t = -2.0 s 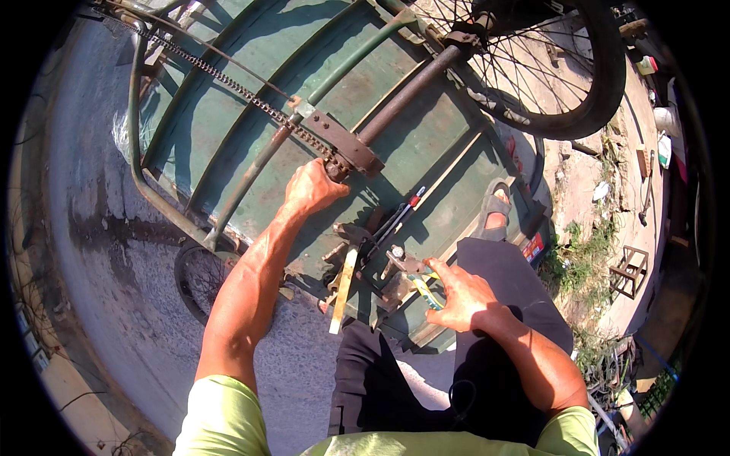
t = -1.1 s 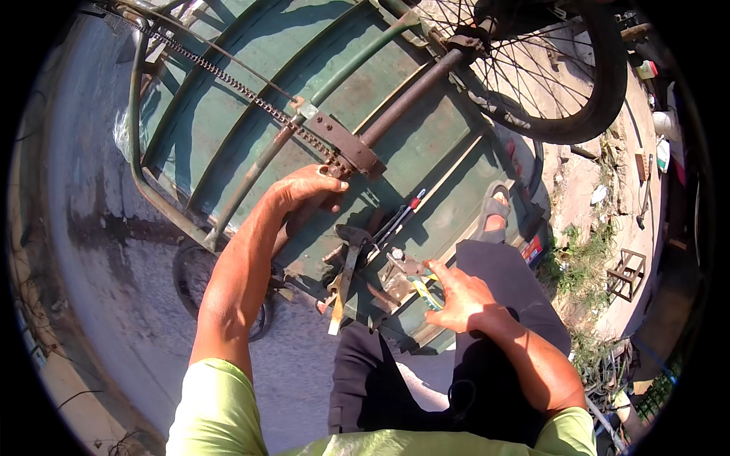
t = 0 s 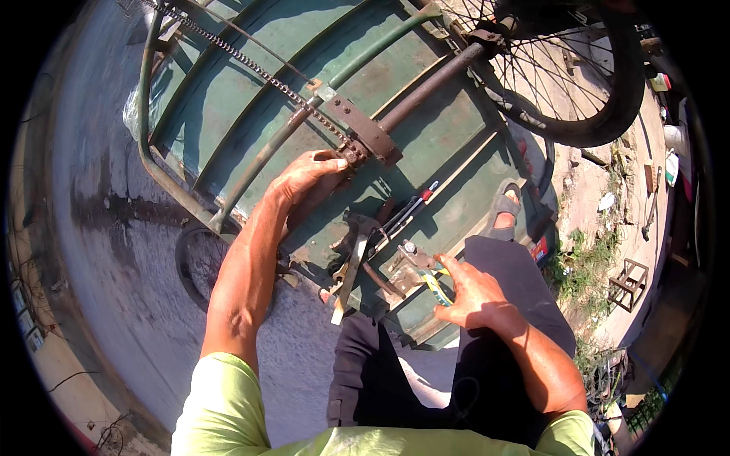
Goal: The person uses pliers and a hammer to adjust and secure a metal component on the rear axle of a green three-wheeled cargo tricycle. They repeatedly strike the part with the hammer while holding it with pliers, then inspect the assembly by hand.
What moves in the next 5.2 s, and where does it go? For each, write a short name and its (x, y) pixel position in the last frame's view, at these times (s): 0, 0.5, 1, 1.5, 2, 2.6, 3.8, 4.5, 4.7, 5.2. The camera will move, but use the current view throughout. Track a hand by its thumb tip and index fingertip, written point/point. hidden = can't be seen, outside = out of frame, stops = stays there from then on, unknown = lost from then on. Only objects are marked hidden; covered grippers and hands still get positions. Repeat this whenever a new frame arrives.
left hand: (349, 166)/(348, 165) (362, 177)/(344, 159) (365, 179)/(342, 151) (355, 169)/(340, 152) (366, 178)/(340, 149) (365, 179)/(346, 147) (360, 175)/(344, 145) (353, 166)/(342, 146) (355, 166)/(340, 149) (337, 152)/(332, 154)

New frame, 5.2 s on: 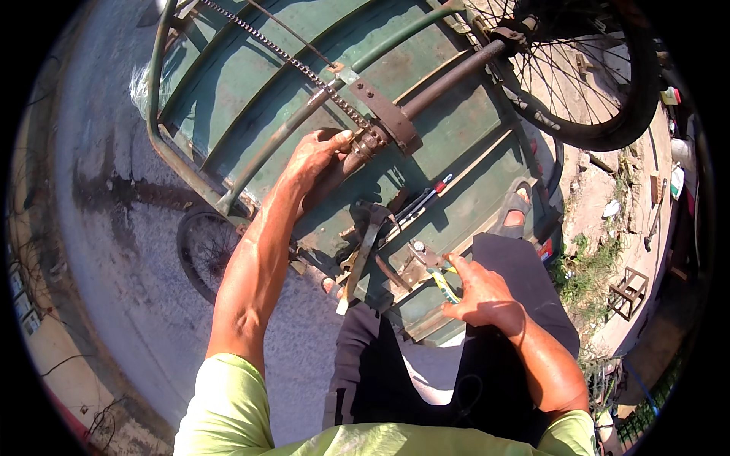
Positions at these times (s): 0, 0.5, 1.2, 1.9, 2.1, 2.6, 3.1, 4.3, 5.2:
pliers with yellow-green handles: (436, 270) (434, 271) (438, 270) (438, 269) (439, 267) (439, 238) (397, 206) stops
small threaded metal ring: (359, 147) (360, 146) (364, 147) (344, 162) (314, 191) (289, 222) stops
long rusty axle shaft: (376, 136) (376, 136) (376, 136) (376, 136) (376, 136) (376, 136) (376, 136) (379, 148) (399, 146)
left hand: (353, 138)/(345, 140) (370, 149)/(360, 147) (373, 159)/(359, 134) (354, 173)/(340, 156) (326, 204)/(316, 180) (312, 299)/(303, 277) (283, 333)/(276, 318) (239, 299)/(231, 290) (242, 293)/(226, 275)
right hand: (450, 308)/(452, 256) (449, 310)/(451, 258) (451, 309)/(454, 258) (448, 307)/(452, 256) (449, 305)/(454, 254) (436, 271)/(455, 228) (416, 255)/(434, 222) (387, 295)/(386, 264) (343, 190)/(332, 192)

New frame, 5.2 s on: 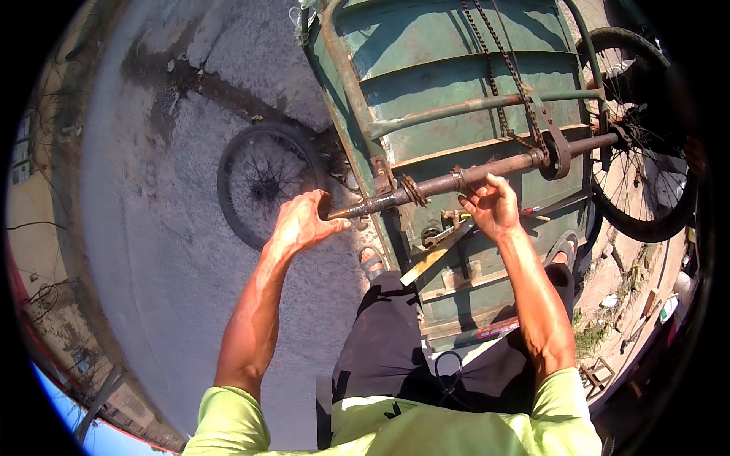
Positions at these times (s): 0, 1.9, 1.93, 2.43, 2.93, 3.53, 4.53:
small threaded metal ring: (459, 179) (459, 179) (459, 179) (459, 179) (459, 179) (430, 176) hidden
worn toothed sprocket ring: (413, 190) (289, 269) (293, 268) (511, 244) (423, 190) hidden (319, 270)
long rusty axle shaft: (511, 165) (502, 159) (502, 159) (514, 147) (509, 155) (509, 157) (501, 155)
left hand: (346, 222)/(327, 196) (289, 269)/(289, 252) (293, 270)/(294, 254) (490, 249)/(474, 205) (439, 209)/(426, 177) (436, 195)/(426, 170) (312, 247)/(313, 254)
right hand: (491, 175)/(477, 172) (481, 170)/(465, 165) (480, 170)/(463, 165) (459, 165)/(447, 167) (469, 172)/(455, 172) (479, 173)/(465, 171) (460, 214)/(449, 209)

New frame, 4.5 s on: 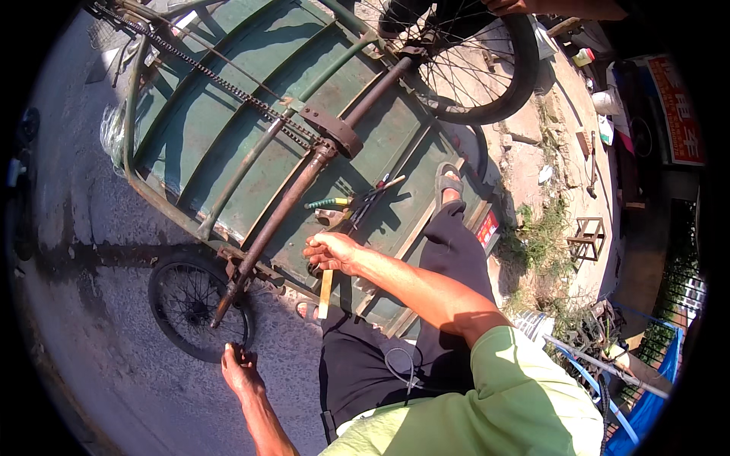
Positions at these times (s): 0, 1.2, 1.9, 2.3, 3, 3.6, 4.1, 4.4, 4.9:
worn toothed sprocket ring: (242, 358) (277, 419) (278, 450) (262, 452) (208, 408) (275, 364) hidden hidden hidden
left hand: (227, 344)/(233, 348) (279, 415)/(280, 413) (280, 446)/(281, 445) (268, 450)/(266, 447) (214, 408)/(214, 404) (284, 370)/(281, 361) (364, 295)/(352, 279) (371, 276)/(352, 270) (376, 283)/(363, 278)
right hand: (311, 241)/(306, 242) (536, 273)/(528, 261) (489, 318)/(484, 307) (471, 370)/(468, 358) (424, 408)/(420, 395) (375, 340)/(371, 330) (376, 341)/(371, 329) (386, 338)/(381, 327) (380, 336)/(375, 324)

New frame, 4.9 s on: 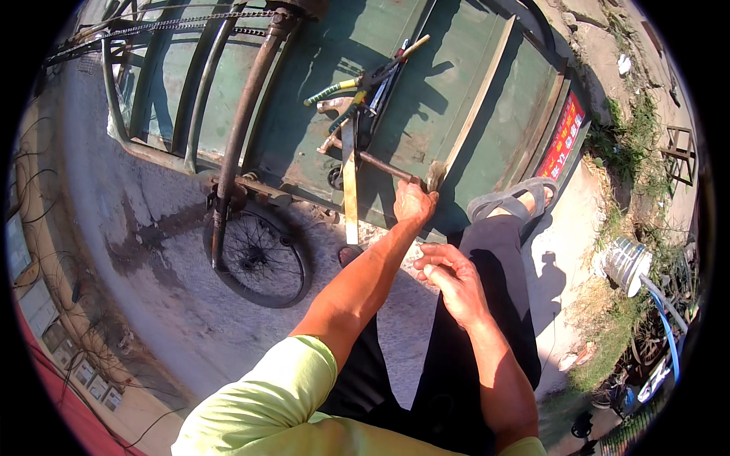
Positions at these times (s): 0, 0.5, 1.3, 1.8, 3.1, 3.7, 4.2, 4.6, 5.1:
new freewheel sprocket: (435, 177) (410, 235) (419, 280) (416, 290) (413, 263) (440, 248) (407, 266) (328, 219) (360, 263)
small clear plastic bag: (435, 177) (410, 238) (419, 279) (417, 291) (408, 255) (443, 246) (412, 264) (468, 224) (408, 259)
left hand: (435, 193)/(419, 188) (406, 244)/(409, 235) (408, 246)/(408, 245) (417, 262)/(412, 264) (366, 205)/(376, 204) (369, 254)/(371, 248) (392, 259)/(395, 243) (314, 231)/(330, 208) (345, 262)/(365, 246)
right hand: (426, 269)/(421, 250) (442, 252)/(445, 230) (429, 262)/(422, 254) (423, 272)/(427, 274) (443, 243)/(431, 241) (448, 245)/(446, 226) (436, 249)/(424, 233) (483, 221)/(469, 210) (404, 264)/(390, 241)

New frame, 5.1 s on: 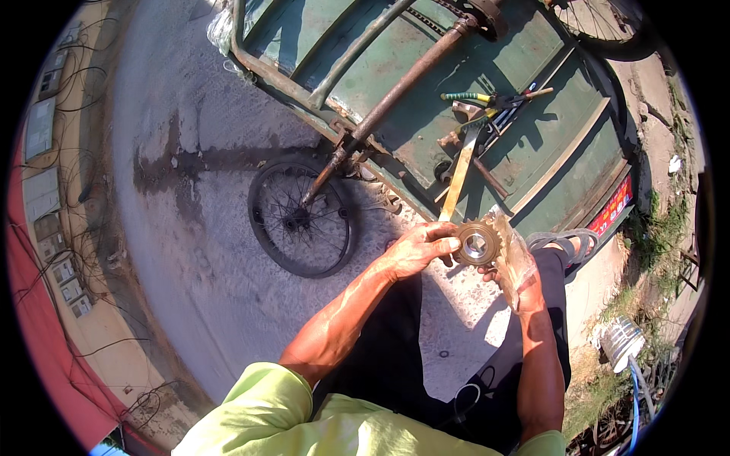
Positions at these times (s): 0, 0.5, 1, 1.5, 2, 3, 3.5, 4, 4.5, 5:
new freewheel sprocket: (476, 244) (453, 251) (436, 271) (313, 241) (301, 203) (325, 188) (326, 194) (311, 200) (344, 156) (365, 123)
small clear plastic bag: (511, 253) (473, 270) (436, 293) (444, 285) (447, 287) (454, 246) (446, 113) hidden hidden hidden
left hand: (459, 241)/(466, 235) (444, 246)/(453, 231) (434, 285)/(443, 249) (309, 243)/(308, 224) (308, 210)/(303, 187) (339, 197)/(328, 169) (338, 205)/(327, 177) (325, 214)/(304, 179) (365, 176)/(329, 137) (364, 116)/(342, 94)
right hand: (506, 257)/(491, 237) (467, 268)/(461, 253) (437, 291)/(435, 276) (446, 280)/(445, 275) (450, 281)/(448, 276) (458, 245)/(473, 233) (421, 117)/(431, 119) (405, 88)/(404, 98) (398, 92)/(396, 102) (408, 81)/(408, 106)

